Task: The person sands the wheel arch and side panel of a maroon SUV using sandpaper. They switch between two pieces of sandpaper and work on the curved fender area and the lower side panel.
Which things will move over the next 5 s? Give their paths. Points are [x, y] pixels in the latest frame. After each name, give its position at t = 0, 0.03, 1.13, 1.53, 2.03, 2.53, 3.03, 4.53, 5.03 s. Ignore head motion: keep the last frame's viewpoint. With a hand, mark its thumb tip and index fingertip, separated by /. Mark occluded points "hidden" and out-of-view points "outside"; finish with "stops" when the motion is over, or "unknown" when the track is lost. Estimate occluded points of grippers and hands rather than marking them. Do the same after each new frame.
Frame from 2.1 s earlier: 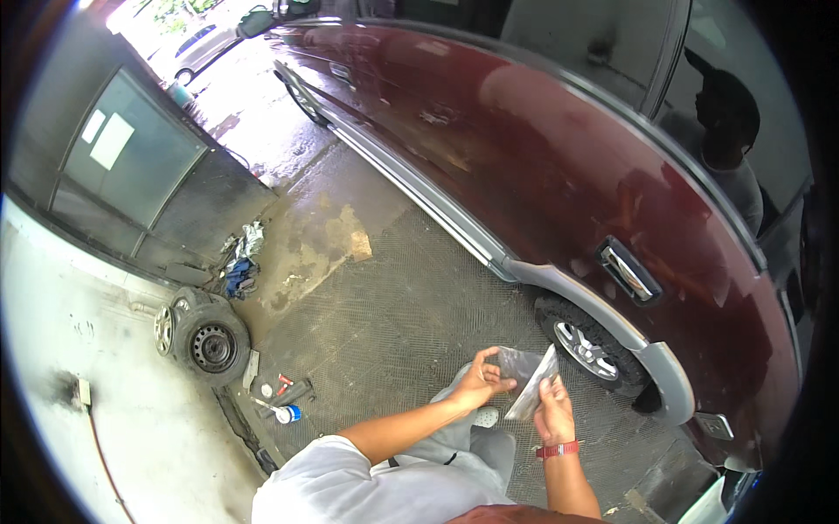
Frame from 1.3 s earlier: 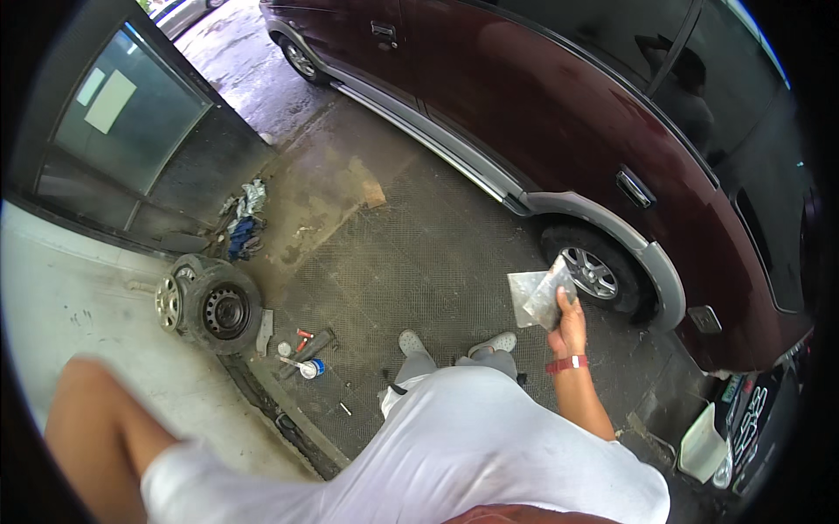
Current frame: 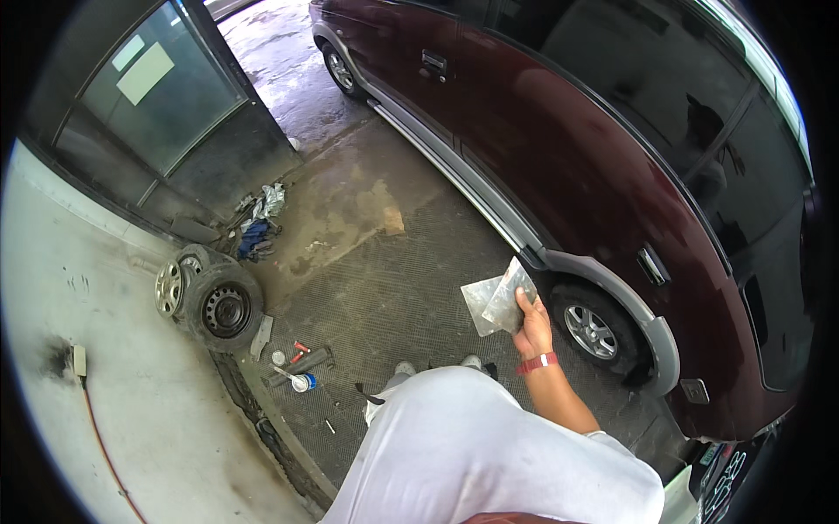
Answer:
flat metal putty scraper: [510, 296] [510, 294] [461, 270] [462, 282] [462, 293] [461, 283] [465, 299] [431, 346] [463, 277]
flat metal putty scraper: [481, 304] [480, 302] [421, 298] [424, 302] [421, 285] [422, 300] [422, 295] [409, 287] [407, 306]
left hand: [327, 384]/[294, 361] [328, 384]/[295, 362] [419, 304]/[427, 288] [430, 307]/[439, 300] [426, 307]/[421, 288] [414, 312]/[428, 295] [420, 314]/[418, 297] [420, 314]/[405, 281] [407, 314]/[402, 312]
right hand: [519, 288]/[516, 282] [520, 286]/[517, 280] [474, 258]/[475, 245] [467, 267]/[467, 254] [477, 278]/[460, 277] [457, 285]/[455, 268] [474, 285]/[461, 288] [437, 323]/[430, 294] [464, 268]/[469, 256]

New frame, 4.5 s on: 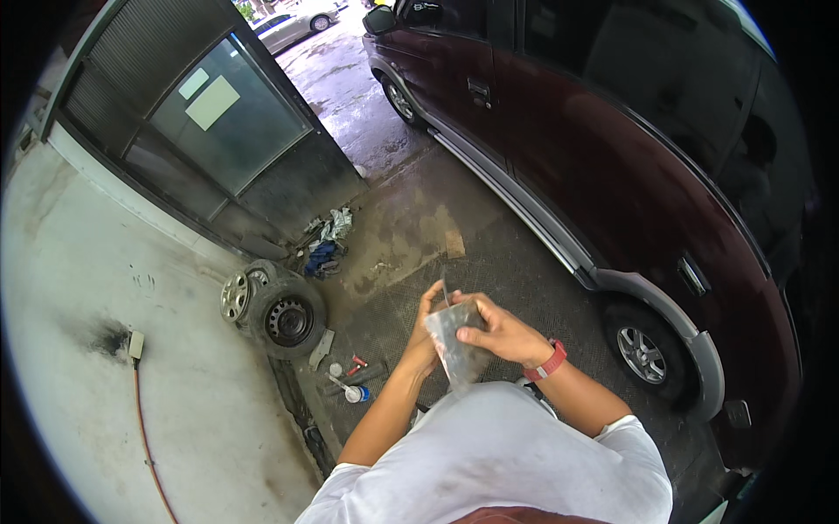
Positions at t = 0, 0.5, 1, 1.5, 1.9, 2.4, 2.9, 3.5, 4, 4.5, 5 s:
flat metal putty scraper: [458, 343] [492, 282] [484, 285] [359, 344] [566, 188] [472, 286] [475, 332] [535, 290] [548, 313] [562, 314] [557, 305]
flat metal putty scraper: [444, 291] [444, 310] [429, 320] [314, 319] [383, 335] [433, 315] [452, 288] [502, 294] [517, 298] [538, 299] [521, 303]
left hand: [450, 313]/[443, 287] [442, 316]/[441, 317] [419, 317]/[418, 309] [341, 332]/[333, 322] [390, 353]/[378, 333] [427, 326]/[447, 330] [458, 307]/[435, 276] [499, 311]/[489, 288] [515, 314]/[485, 276] [545, 317]/[543, 302] [530, 309]/[518, 282]
right hand: [463, 321]/[461, 297] [492, 273]/[499, 263] [481, 280]/[473, 266] [381, 349]/[347, 350] [474, 227]/[470, 193] [471, 280]/[475, 270] [487, 306]/[472, 292] [547, 279]/[547, 273] [561, 304]/[544, 299] [580, 294]/[578, 287] [567, 300]/[552, 296]

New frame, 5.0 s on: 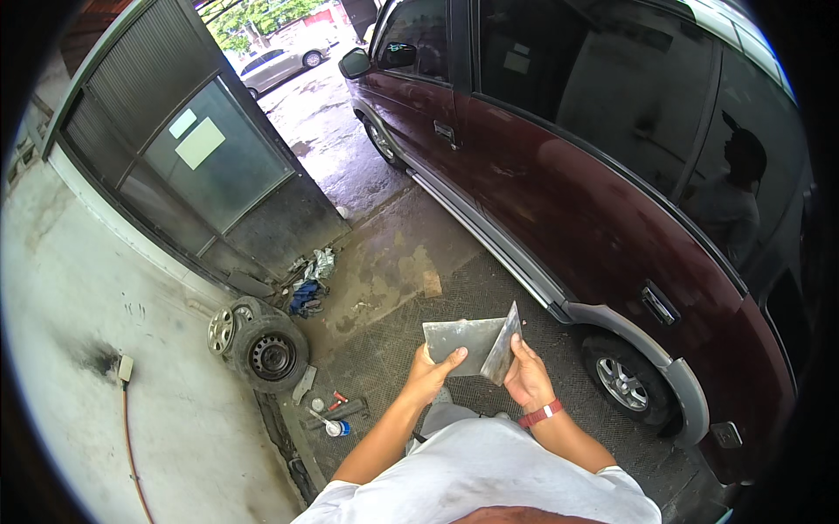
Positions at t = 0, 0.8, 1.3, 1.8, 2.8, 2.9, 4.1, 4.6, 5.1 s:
flat metal putty scraper: [502, 346] [471, 378] [529, 316] [507, 337] [513, 331] [486, 363] [526, 318] [466, 342] [472, 353]
flat metal putty scraper: [460, 345] [472, 336] [478, 342] [474, 350] [479, 345] [486, 318] [464, 372] [445, 347] [463, 313]
left hand: [468, 350]/[459, 324] [469, 351]/[461, 322] [481, 353]/[488, 347] [475, 355]/[489, 352] [474, 352]/[486, 344] [478, 356]/[479, 329] [456, 369]/[457, 367] [448, 353]/[448, 358] [437, 339]/[457, 335]
right hand: [511, 340]/[498, 336] [478, 359]/[474, 347] [534, 308]/[532, 304] [512, 327]/[512, 321] [512, 329]/[512, 322] [495, 348]/[492, 339] [526, 316]/[527, 310] [492, 359]/[477, 339] [517, 327]/[488, 329]

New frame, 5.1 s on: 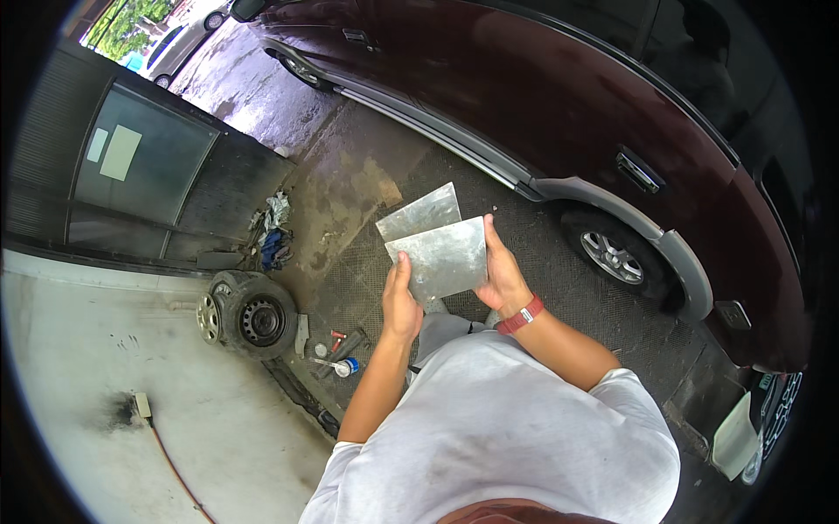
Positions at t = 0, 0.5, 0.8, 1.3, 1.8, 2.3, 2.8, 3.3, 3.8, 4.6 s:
flat metal putty scraper: [440, 258] [459, 241] [481, 217] [460, 238] [462, 232] [444, 260] [444, 304] [485, 211] [450, 263] [491, 241]
flat metal putty scraper: [418, 215] [390, 234] [413, 256] [418, 272] [415, 270] [415, 282] [413, 244] [432, 256] [426, 278] [433, 253]
left hand: [396, 253]/[419, 242] [396, 255]/[368, 234] [425, 278]/[406, 253] [444, 286]/[437, 262] [446, 285]/[437, 265] [454, 288]/[443, 273] [427, 268]/[409, 233] [445, 268]/[442, 259] [457, 287]/[455, 284] [432, 268]/[431, 250]
right hand: [484, 217]/[452, 226] [473, 232]/[477, 217] [487, 204]/[500, 196] [457, 224]/[469, 203] [465, 213]/[474, 190] [442, 255]/[449, 226] [447, 278]/[433, 252] [482, 206]/[492, 195] [449, 255]/[459, 229] [492, 227]/[484, 224]

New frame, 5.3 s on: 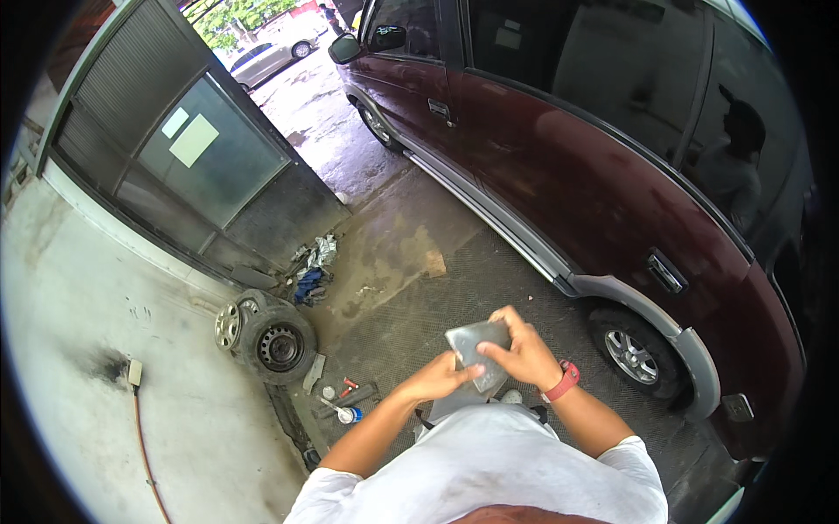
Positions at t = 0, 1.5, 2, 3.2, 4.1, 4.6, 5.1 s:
flat metal putty scraper: [480, 352] [506, 318] [520, 324] [516, 318] [515, 298] [409, 302] [355, 253]
flat metal putty scraper: hidden [467, 328] [474, 323] [477, 332] [470, 315] [392, 295] [326, 275]
left hand: [482, 365]/[483, 351] [481, 340]/[489, 331] [473, 331]/[475, 329] [482, 338]/[487, 336] [463, 326]/[470, 323] [404, 305]/[418, 302] [323, 276]/[325, 274]
right hand: [483, 348]/[493, 329] [508, 307]/[517, 294] [524, 312]/[516, 311] [522, 304]/[531, 295] [520, 283]/[519, 281] [411, 284]/[419, 274] [361, 265]/[356, 254]

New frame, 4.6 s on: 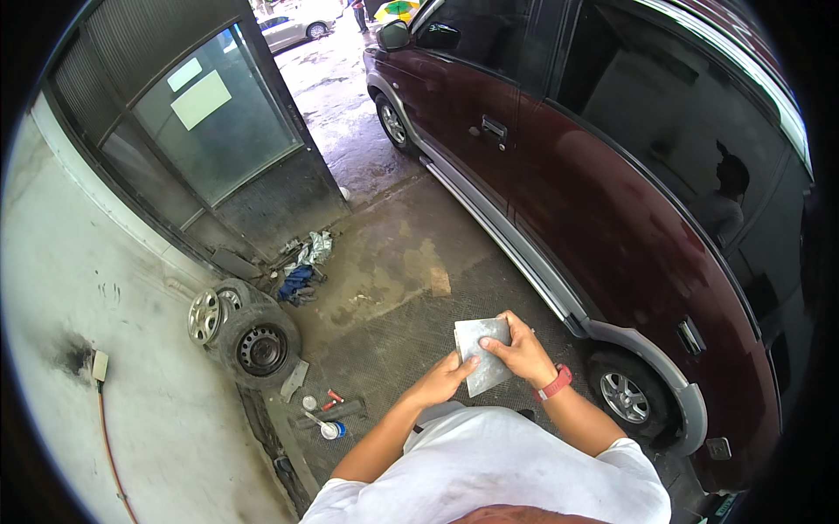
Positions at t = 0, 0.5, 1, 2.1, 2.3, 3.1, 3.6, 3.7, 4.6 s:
flat metal putty scraper: [484, 354] [420, 287] [457, 264] [431, 189] [419, 194] [448, 173] [418, 191] [418, 200] [443, 169]
flat metal putty scraper: [458, 341] [369, 303] [409, 257] [398, 183] [397, 189] [412, 169] [432, 167] [422, 180] [409, 177]
left hand: [476, 357]/[482, 349] [367, 305]/[367, 301] [400, 257]/[394, 254] [398, 189]/[400, 183] [406, 190]/[415, 195] [408, 169]/[414, 170] [412, 172]/[428, 179] [422, 183]/[421, 181] [410, 182]/[407, 187]
right hand: [489, 335]/[497, 324] [427, 303]/[420, 289] [457, 258]/[453, 253] [436, 180]/[444, 175] [426, 179]/[432, 176] [454, 163]/[449, 165] [427, 181]/[431, 179] [425, 185]/[428, 181] [447, 174]/[439, 164]

